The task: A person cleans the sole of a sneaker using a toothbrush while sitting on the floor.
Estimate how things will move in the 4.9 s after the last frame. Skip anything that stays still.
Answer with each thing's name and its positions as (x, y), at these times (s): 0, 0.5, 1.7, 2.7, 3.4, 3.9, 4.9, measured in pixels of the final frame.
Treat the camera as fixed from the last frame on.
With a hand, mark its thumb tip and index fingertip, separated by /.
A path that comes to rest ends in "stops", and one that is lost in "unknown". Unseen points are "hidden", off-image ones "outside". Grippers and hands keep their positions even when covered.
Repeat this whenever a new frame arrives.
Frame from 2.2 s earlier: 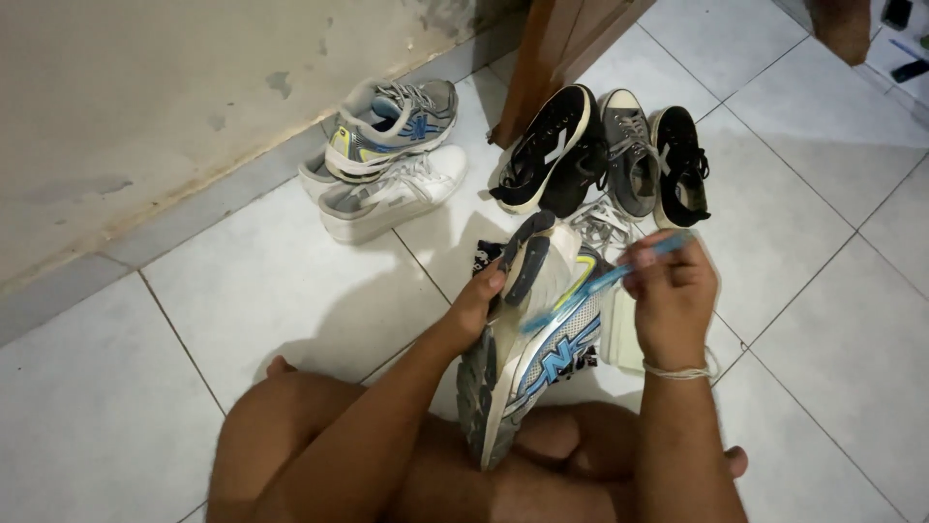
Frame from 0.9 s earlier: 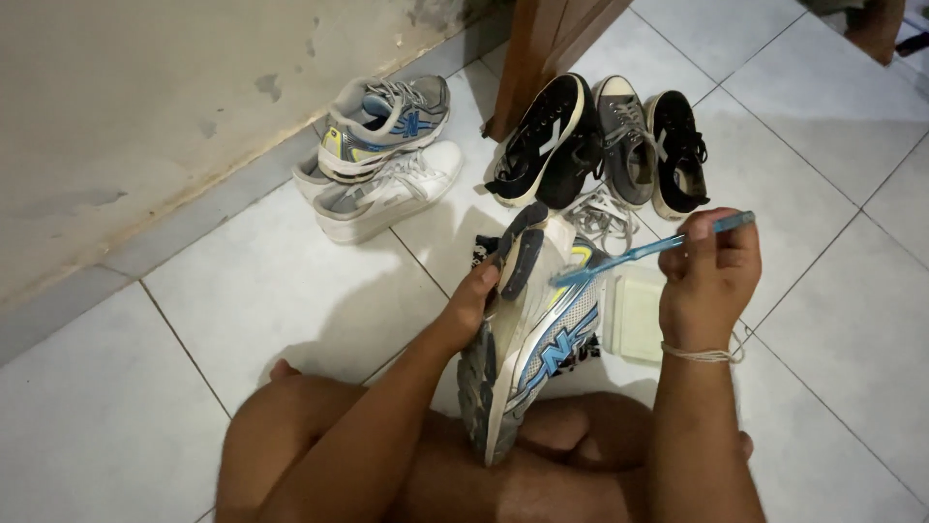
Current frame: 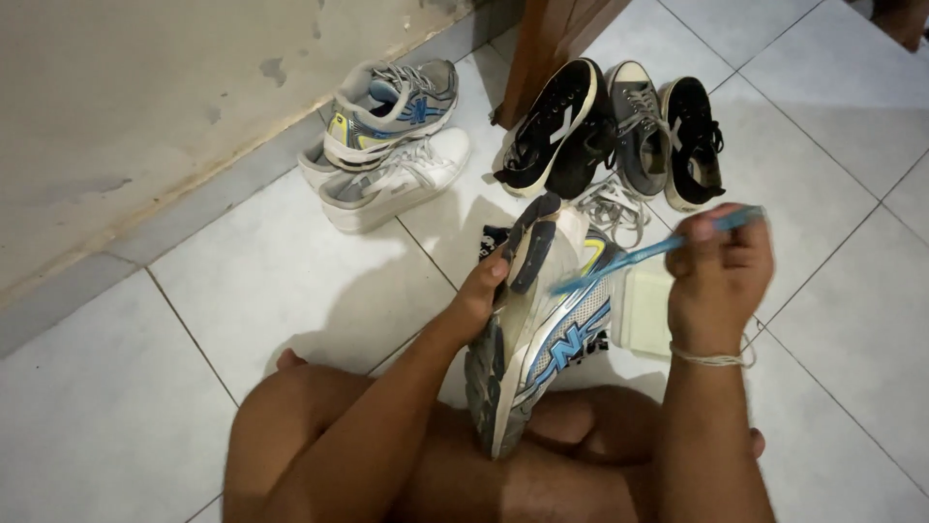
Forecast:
blue toothbrush: (656, 248) (637, 262) (643, 263) (662, 233) (668, 237) (661, 240) (657, 248)
right hand: (705, 222)/(713, 222) (685, 235)/(689, 232) (691, 225)/(696, 225) (719, 200)/(718, 203) (719, 214)/(724, 219) (718, 208)/(717, 210) (713, 212)/(714, 211)

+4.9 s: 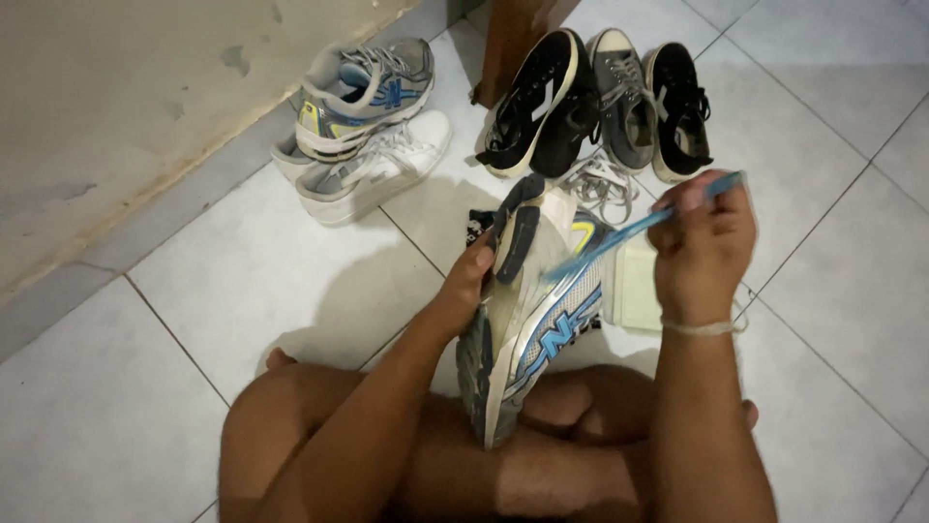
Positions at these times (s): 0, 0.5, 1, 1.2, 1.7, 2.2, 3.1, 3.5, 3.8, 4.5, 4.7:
gray and blue running sneaker: (528, 305) (530, 304) (531, 307) (533, 309) (533, 309) (533, 310) (532, 308) (527, 243) (501, 229) (506, 304) (502, 296)
blue toothbrush: (644, 225) (645, 228) (644, 171) (712, 134) (683, 203) (702, 191) (559, 360) (721, 279) (671, 241) (547, 252) (583, 253)
left hand: (489, 248)/(521, 226) (491, 250)/(520, 228) (491, 253)/(526, 231) (490, 252)/(527, 236) (492, 252)/(527, 232) (492, 250)/(525, 231) (523, 328)/(520, 233) (527, 289)/(495, 218) (502, 276)/(435, 203) (448, 305)/(495, 266) (439, 297)/(479, 264)
right hand: (700, 183)/(701, 183) (691, 202)/(701, 187) (703, 219)/(717, 220) (689, 219)/(704, 206) (753, 201)/(742, 193) (789, 196)/(766, 212) (546, 424)/(559, 417) (781, 300)/(781, 287) (723, 262)/(745, 259) (585, 284)/(579, 242) (598, 270)/(583, 256)

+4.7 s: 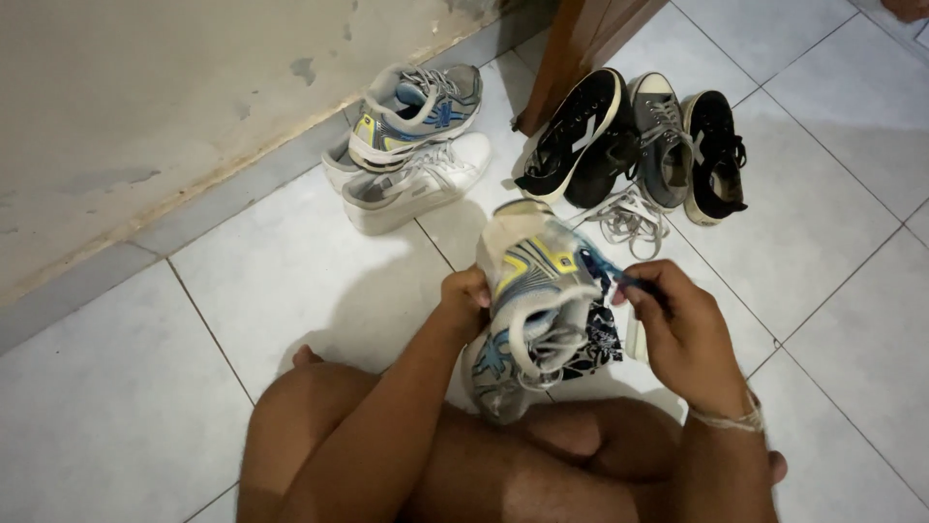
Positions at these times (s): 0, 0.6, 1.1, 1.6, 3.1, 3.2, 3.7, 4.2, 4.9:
gray and blue running sneaker: (528, 311) (483, 271) (511, 234) (537, 212) (505, 232) (505, 232) (508, 231) (493, 225) (482, 226)
blue toothbrush: (617, 275) (613, 238) (646, 219) (680, 231) (696, 311) (696, 312) (706, 304) (653, 219) (543, 263)
left hand: (467, 306)/(509, 278) (368, 234)/(411, 213) (431, 214)/(467, 211) (489, 248)/(486, 223) (435, 241)/(451, 224) (435, 238)/(450, 220) (441, 239)/(453, 224) (454, 240)/(471, 221) (459, 246)/(471, 230)
right hand: (630, 292)/(616, 278) (570, 318)/(592, 293) (564, 286)/(621, 270) (594, 264)/(650, 264) (717, 337)/(710, 327) (702, 320)/(712, 328) (721, 310)/(737, 319) (677, 255)/(664, 232) (567, 290)/(550, 268)

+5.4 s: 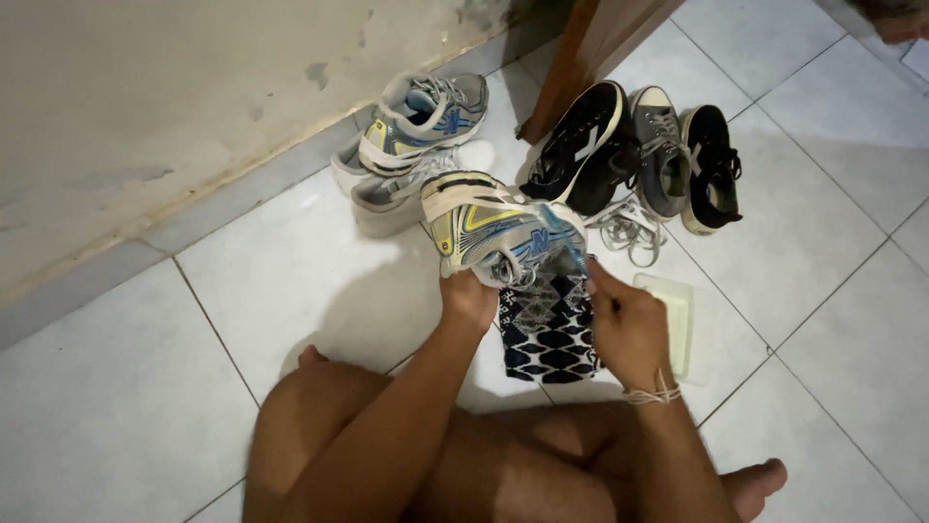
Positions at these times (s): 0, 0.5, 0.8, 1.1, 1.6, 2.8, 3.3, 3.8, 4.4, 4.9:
blue toothbrush: (575, 254) (565, 267) (560, 269) (600, 261) (555, 261) (570, 266) (566, 266) (551, 277) (587, 263) (532, 272)
left hand: (467, 254)/(475, 240) (468, 257)/(472, 245) (467, 260)/(471, 248) (463, 263)/(466, 252) (465, 264)/(467, 255) (471, 281)/(467, 291) (460, 260)/(462, 252) (453, 259)/(456, 250) (455, 259)/(455, 252) (456, 250)/(463, 243)
right hand: (595, 289)/(585, 265) (588, 304)/(568, 280) (585, 298)/(574, 273) (620, 286)/(606, 268) (568, 287)/(559, 276) (575, 293)/(559, 290) (570, 296)/(559, 291) (572, 300)/(559, 288) (591, 300)/(575, 283) (558, 298)/(539, 289)

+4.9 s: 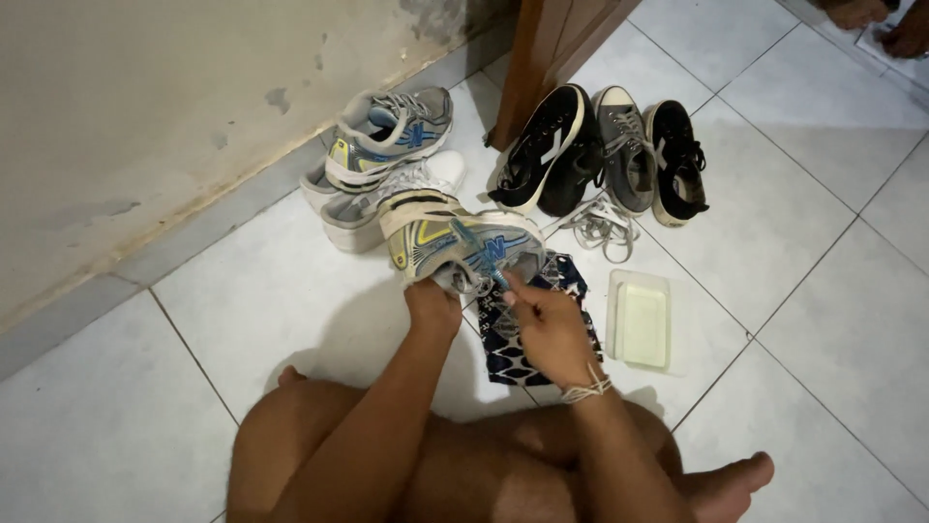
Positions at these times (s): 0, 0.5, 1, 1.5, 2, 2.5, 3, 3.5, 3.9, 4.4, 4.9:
gray and blue running sneaker: (459, 244) (468, 249) (501, 295) (523, 354) (549, 357) (529, 316) (529, 320) (537, 326) (543, 325) (531, 331) (528, 327)
blue toothbrush: (498, 276) (511, 280) (596, 269) (575, 224) (617, 214) (644, 216) (622, 256) (689, 249) (673, 251) (627, 285) (609, 288)
left hand: (429, 260)/(436, 253) (461, 257)/(472, 252) (468, 254)/(482, 254) (497, 281)/(512, 285) (490, 265)/(517, 281) (524, 301)/(520, 281) (537, 300)/(537, 282) (536, 301)/(543, 291) (552, 295)/(551, 288) (520, 277)/(531, 283) (519, 277)/(530, 282)
right hand: (525, 299)/(507, 292) (533, 307)/(516, 303) (609, 284)/(600, 273) (572, 279)/(580, 241) (600, 267)/(596, 248) (666, 235)/(624, 242) (644, 246)/(658, 239) (734, 227)/(725, 231) (718, 219)/(704, 233) (648, 251)/(651, 261) (646, 249)/(650, 261)

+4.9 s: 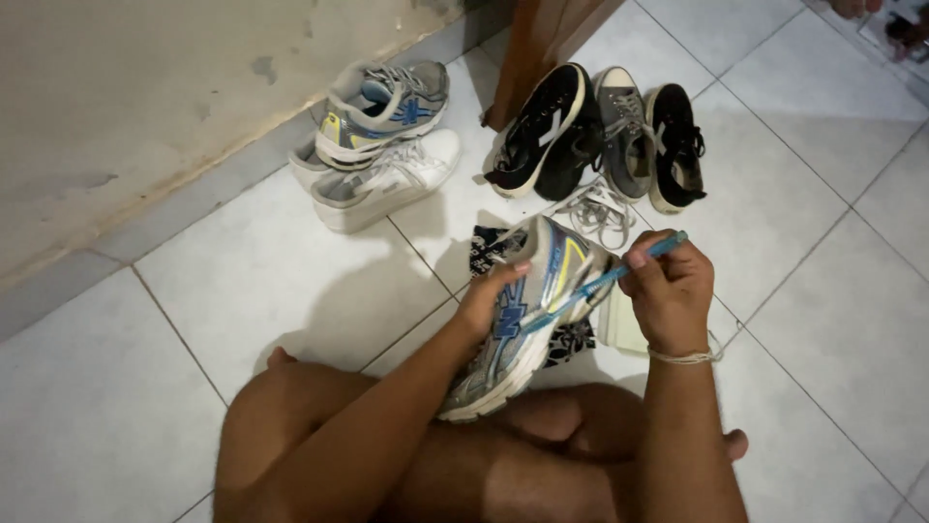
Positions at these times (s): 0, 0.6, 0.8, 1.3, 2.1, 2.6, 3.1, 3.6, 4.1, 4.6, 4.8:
gray and blue running sneaker: (523, 317) (522, 316) (513, 311) (503, 306) (511, 306) (515, 305) (498, 295) stops
blue toothbrush: (607, 279) (587, 287) (567, 297) (591, 264) (568, 287) (568, 291) (555, 300) (535, 309) (536, 309) (544, 304) (541, 301)
left hand: (514, 266)/(525, 272) (531, 267)/(524, 274) (524, 257)/(517, 269) (494, 246)/(497, 256) (514, 247)/(510, 262) (513, 244)/(504, 256) (491, 232)/(476, 252) (490, 230)/(483, 252) (490, 230)/(481, 252) (489, 228)/(474, 247) (494, 229)/(476, 245)
right hand: (645, 240)/(648, 252) (610, 248)/(616, 250) (601, 251)/(604, 253) (610, 237)/(614, 244) (579, 253)/(593, 260) (597, 244)/(598, 256) (537, 338)/(524, 306) (521, 322)/(513, 317) (532, 318)/(523, 317) (522, 328)/(530, 328) (514, 325)/(525, 324)

